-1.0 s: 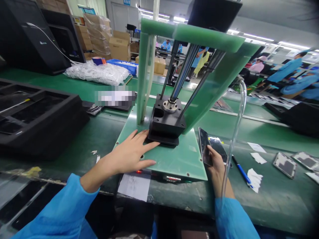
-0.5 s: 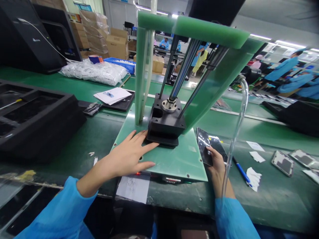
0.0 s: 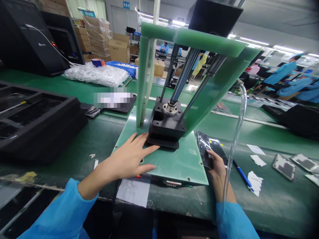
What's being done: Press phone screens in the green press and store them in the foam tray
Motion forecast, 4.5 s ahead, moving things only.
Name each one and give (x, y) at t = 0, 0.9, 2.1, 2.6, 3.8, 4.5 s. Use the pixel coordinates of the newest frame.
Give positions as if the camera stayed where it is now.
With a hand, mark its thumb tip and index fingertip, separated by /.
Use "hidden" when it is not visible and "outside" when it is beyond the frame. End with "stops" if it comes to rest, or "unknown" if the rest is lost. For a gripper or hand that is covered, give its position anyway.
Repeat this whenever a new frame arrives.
black phone screen with yellow tab: hidden hidden hidden hidden (147, 138) (68, 162)
black phone screen with yellow tab: (205, 149) (205, 150) (205, 150) (204, 149) (233, 203) (164, 127)
left hand: (155, 167)/(159, 146) (155, 167)/(159, 146) (160, 171)/(165, 147) (159, 170)/(164, 147) (134, 149)/(141, 139) (77, 199)/(82, 166)
right hand: (205, 151)/(207, 148) (205, 151)/(206, 146) (203, 152)/(205, 148) (203, 151)/(204, 148) (242, 207)/(231, 175) (165, 130)/(167, 128)

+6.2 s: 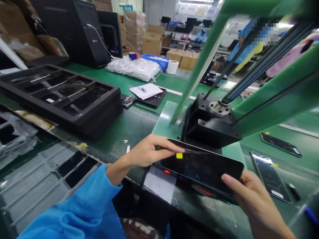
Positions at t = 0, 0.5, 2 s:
black phone screen with yellow tab: (202, 169) (202, 162) (205, 168)
left hand: (176, 153)/(185, 151) (168, 153)/(180, 161) (190, 145)/(184, 147)

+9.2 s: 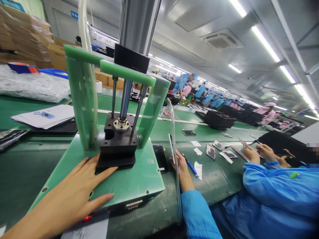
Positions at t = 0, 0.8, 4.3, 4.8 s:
left hand: (108, 194)/(115, 168) (108, 195)/(114, 167) (121, 184)/(117, 163) (122, 152)/(124, 148)

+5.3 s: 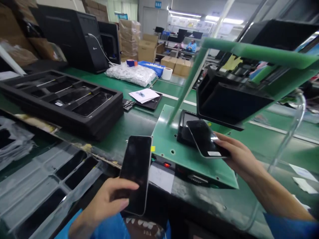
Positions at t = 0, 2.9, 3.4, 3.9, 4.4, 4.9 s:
black phone screen with yellow tab: (136, 173) (138, 158) (192, 165) (190, 158) (190, 160) (197, 161)
left hand: (129, 200)/(137, 189) (171, 223)/(154, 158) (170, 149)/(177, 141) (168, 149)/(172, 156) (163, 150)/(174, 158) (176, 179)/(184, 181)
right hand: (214, 141)/(209, 135) (216, 199)/(212, 168) (208, 165)/(203, 162) unknown

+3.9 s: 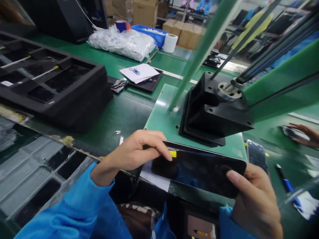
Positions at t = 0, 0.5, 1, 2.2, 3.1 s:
black phone screen with yellow tab: (198, 169) (196, 167) (207, 169) (203, 165) (201, 161)
left hand: (164, 151)/(171, 162) (158, 151)/(174, 165) (175, 199)/(186, 202) (187, 140)/(176, 144) (163, 179)/(174, 175)

